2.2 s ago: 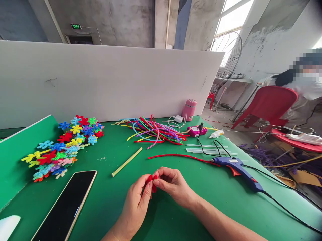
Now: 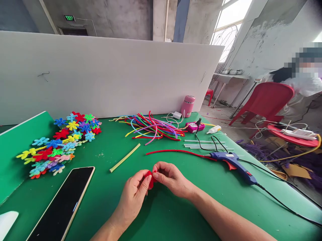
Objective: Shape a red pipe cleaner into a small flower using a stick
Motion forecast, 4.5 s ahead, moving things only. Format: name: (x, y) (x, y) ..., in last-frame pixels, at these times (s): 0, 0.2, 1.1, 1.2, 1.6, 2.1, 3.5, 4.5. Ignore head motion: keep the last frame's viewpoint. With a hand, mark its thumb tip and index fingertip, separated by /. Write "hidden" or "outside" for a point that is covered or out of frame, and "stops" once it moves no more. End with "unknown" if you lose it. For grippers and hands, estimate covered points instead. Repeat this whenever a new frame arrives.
left hand: (152, 176)/(154, 183) (153, 176)/(155, 179) (155, 181)/(154, 186) (155, 182)/(153, 187) (149, 181)/(153, 184) (148, 182)/(154, 182) (150, 181)/(153, 183) (153, 181)/(153, 180)
right hand: (154, 174)/(155, 177) (154, 173)/(155, 177) (154, 180)/(152, 184) (154, 180)/(153, 185) (157, 181)/(158, 185) (154, 180)/(156, 182) (153, 176)/(156, 181) (152, 176)/(154, 177)

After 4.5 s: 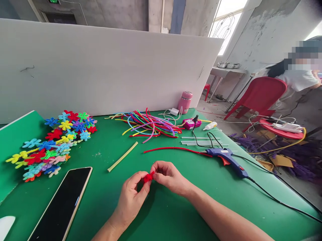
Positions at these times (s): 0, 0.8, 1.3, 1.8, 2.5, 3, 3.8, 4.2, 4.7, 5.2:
red pipe cleaner flower: (148, 177) (147, 175) (146, 170) (147, 182) (146, 185) (143, 170) (140, 171) (138, 166) (140, 168) (143, 168)
left hand: (151, 181)/(152, 179) (148, 172)/(151, 177) (146, 169)/(147, 173) (147, 177)/(143, 181) (146, 180)/(141, 183) (145, 169)/(146, 171) (138, 164)/(143, 169) (139, 168)/(142, 165) (141, 171)/(144, 169) (143, 171)/(150, 168)
right hand: (150, 176)/(152, 177) (152, 173)/(148, 176) (150, 168)/(148, 171) (151, 181)/(150, 181) (149, 184)/(151, 183) (148, 160)/(149, 168) (142, 165)/(147, 172) (144, 168)/(144, 171) (143, 166)/(145, 174) (146, 161)/(149, 171)

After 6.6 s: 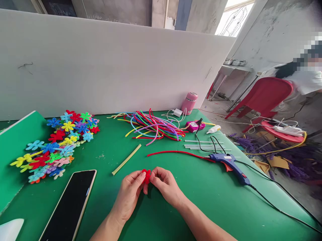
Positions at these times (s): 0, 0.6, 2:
right hand: (148, 175)/(153, 183) (152, 176)/(150, 177) (153, 173)/(151, 176)

